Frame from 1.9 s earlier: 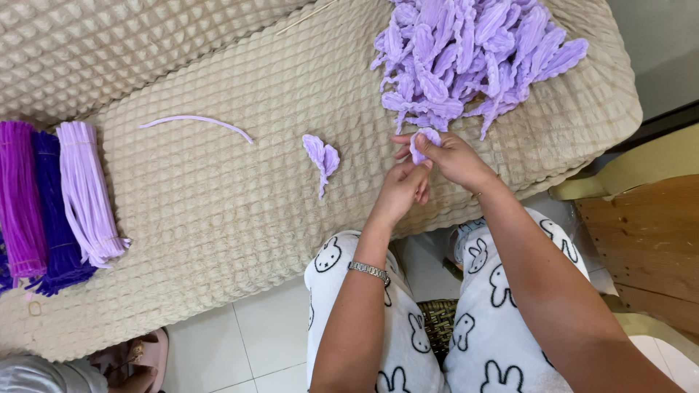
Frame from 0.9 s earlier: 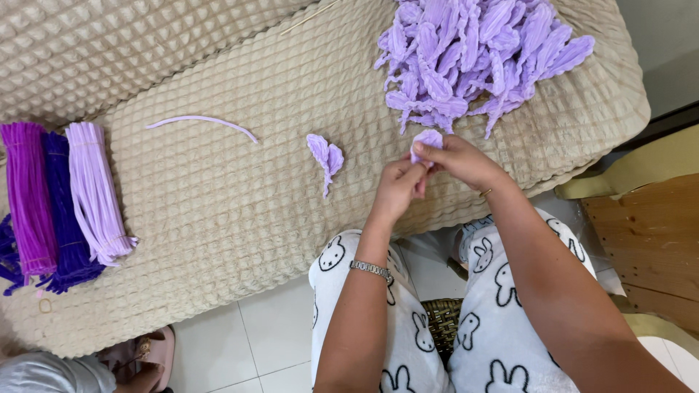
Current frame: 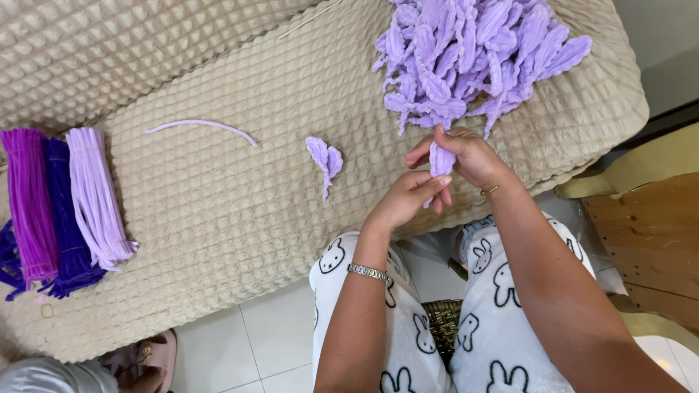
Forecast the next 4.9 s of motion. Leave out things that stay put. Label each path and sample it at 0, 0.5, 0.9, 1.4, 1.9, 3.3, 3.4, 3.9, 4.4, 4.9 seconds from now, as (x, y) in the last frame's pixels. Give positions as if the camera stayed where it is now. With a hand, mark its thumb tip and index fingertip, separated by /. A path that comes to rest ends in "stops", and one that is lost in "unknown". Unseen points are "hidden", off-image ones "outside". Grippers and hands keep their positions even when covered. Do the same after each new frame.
lavender pipe-cleaner petal: (440, 162) (423, 150) (436, 154) (432, 147) (368, 138) (311, 132) (282, 129) (281, 160) stops
lavender pipe-cleaner petal: (318, 152) (318, 152) (318, 152) (318, 152) (318, 152) (300, 140) (294, 141) (266, 148) stops
lavender pipe-cleaner petal: hidden hidden hidden hidden hidden (446, 135) (442, 137) (419, 156) (424, 157) (417, 157)
left hand: (449, 179)/(452, 200) (429, 164)/(441, 184) (436, 169)/(444, 183) (429, 166)/(441, 180) (376, 153)/(380, 164) (323, 166)/(338, 143) (303, 156)/(309, 133) (424, 166)/(421, 177) stops
right hand: (433, 125)/(410, 154) (426, 147)/(417, 140) (428, 127)/(429, 133) (435, 126)/(430, 133) (441, 129)/(445, 111) (445, 147)/(452, 133) (443, 146)/(448, 134) (422, 152)/(425, 144) (417, 159)/(418, 160) (406, 153)/(417, 167)

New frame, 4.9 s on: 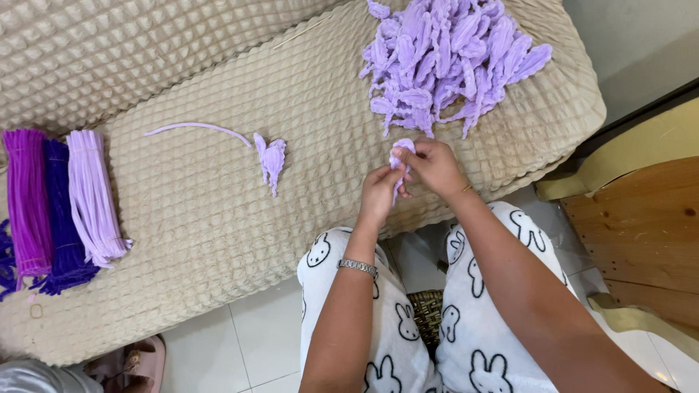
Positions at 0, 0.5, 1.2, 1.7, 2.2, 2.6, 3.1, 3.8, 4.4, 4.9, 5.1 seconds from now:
lavender pipe-cleaner petal: (402, 156) (407, 162) (412, 161) (397, 152) (407, 152) (416, 146) (419, 148) (405, 146) (402, 146) (402, 148) (400, 152)
left hand: (404, 166)/(409, 174) (415, 173)/(418, 182) (417, 174)/(420, 184) (393, 159)/(404, 168) (402, 166)/(411, 177) (411, 168)/(417, 178) (409, 177)/(406, 180) (409, 170)/(412, 172) (398, 167)/(399, 173) (405, 169)/(402, 176) (396, 167)/(400, 175)
right hand: (391, 151)/(401, 165) (393, 152)/(401, 174) (413, 135)/(389, 151) (402, 157)/(403, 158) (397, 153)/(402, 157) (399, 149)/(407, 148) (404, 149)/(414, 151) (406, 157)/(405, 147) (409, 146)/(414, 143) (410, 151)/(411, 146) (409, 156)/(410, 150)

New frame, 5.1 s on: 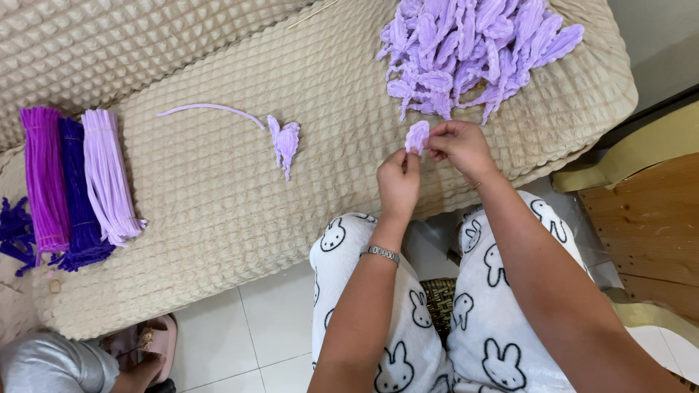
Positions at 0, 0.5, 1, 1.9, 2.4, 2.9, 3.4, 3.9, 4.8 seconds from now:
lavender pipe-cleaner petal: (417, 138) (421, 134) (420, 145) (431, 151) (427, 140) (434, 143) (441, 150) (426, 134) (427, 120)
left hand: (413, 152)/(417, 161) (413, 146)/(424, 155) (409, 151)/(420, 164) (441, 172)/(436, 189) (435, 156)/(437, 172) (442, 161)/(447, 179) (451, 166)/(452, 182) (432, 153)/(439, 165) (423, 149)/(433, 158)
right hand: (426, 142)/(427, 136) (418, 137)/(417, 142) (411, 142)/(415, 151) (409, 135)/(410, 155) (418, 126)/(417, 160) (425, 121)/(410, 143) (433, 115)/(413, 144) (418, 132)/(422, 151) (419, 139)/(424, 145)

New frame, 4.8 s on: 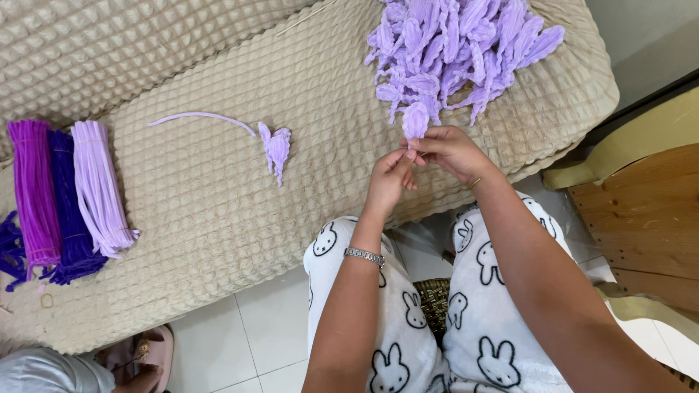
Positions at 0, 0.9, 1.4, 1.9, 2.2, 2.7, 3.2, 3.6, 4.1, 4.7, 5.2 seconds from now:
lavender pipe-cleaner petal: (415, 122) (397, 139) (392, 143) (396, 149) (394, 147) (391, 148) (386, 145) (399, 137) (409, 133) (414, 142) (411, 143)
left hand: (412, 151)/(422, 160) (398, 149)/(393, 151) (394, 140)/(392, 152) (404, 142)/(406, 160) (396, 140)/(400, 160) (400, 141)/(398, 168) (384, 134)/(382, 166) (395, 140)/(389, 155) (411, 157)/(403, 161) (408, 162)/(404, 173) (406, 164)/(403, 175)
right hand: (407, 141)/(412, 147) (402, 144)/(404, 156) (402, 150)/(402, 159) (403, 150)/(404, 155) (405, 150)/(406, 155) (404, 156)/(402, 159) (400, 153)/(401, 160) (401, 152)/(400, 163) (409, 140)/(413, 136) stops

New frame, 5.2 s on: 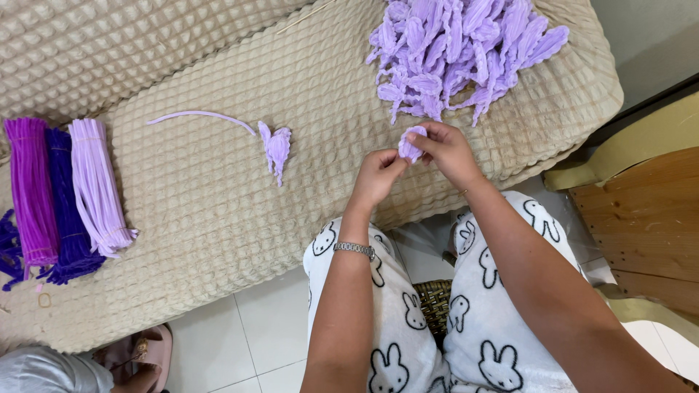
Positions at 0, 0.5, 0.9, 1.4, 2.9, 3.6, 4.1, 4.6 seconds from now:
lavender pipe-cleaner petal: (280, 147) (280, 147) (280, 147) (280, 147) (280, 147) (280, 147) (280, 147) (291, 155)
lavender pipe-cleaner petal: (412, 144) (417, 147) (417, 147) (418, 146) (403, 138) (416, 139) (288, 143) (304, 138)
left hand: (407, 165)/(403, 176) (408, 166)/(404, 175) (408, 164)/(406, 174) (410, 167)/(409, 174) (405, 161)/(405, 167) (409, 168)/(406, 168) (303, 161)/(307, 165) (308, 152)/(302, 143)
right hand: (408, 136)/(410, 135) (402, 146)/(412, 147) (403, 145)/(412, 147) (399, 149)/(409, 148) (403, 143)/(406, 153) (404, 148)/(411, 148) (453, 107)/(464, 81) (514, 79)/(519, 67)

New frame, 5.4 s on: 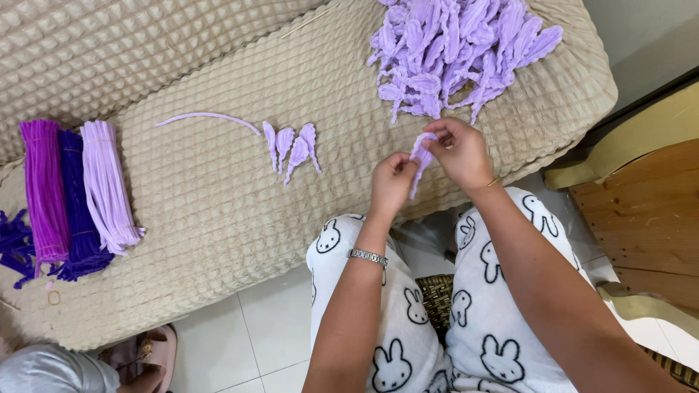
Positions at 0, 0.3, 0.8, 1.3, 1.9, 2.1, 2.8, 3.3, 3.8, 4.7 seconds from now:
left hand: (417, 161)/(419, 161) (417, 160)/(418, 162) (417, 157)/(421, 162) (406, 155)/(415, 167) (423, 166)/(423, 172) (414, 158)/(416, 166) (422, 165)/(424, 177) (419, 167)/(419, 178) (422, 162)/(420, 177) (423, 172)/(425, 179)
right hand: (424, 142)/(425, 126) (416, 151)/(417, 148) (413, 143)/(416, 150) (411, 149)/(414, 144) (404, 151)/(407, 149) (413, 150)/(417, 154) (399, 153)/(405, 156) (407, 142)/(417, 162) (409, 128)/(417, 154) (404, 162)/(417, 163)

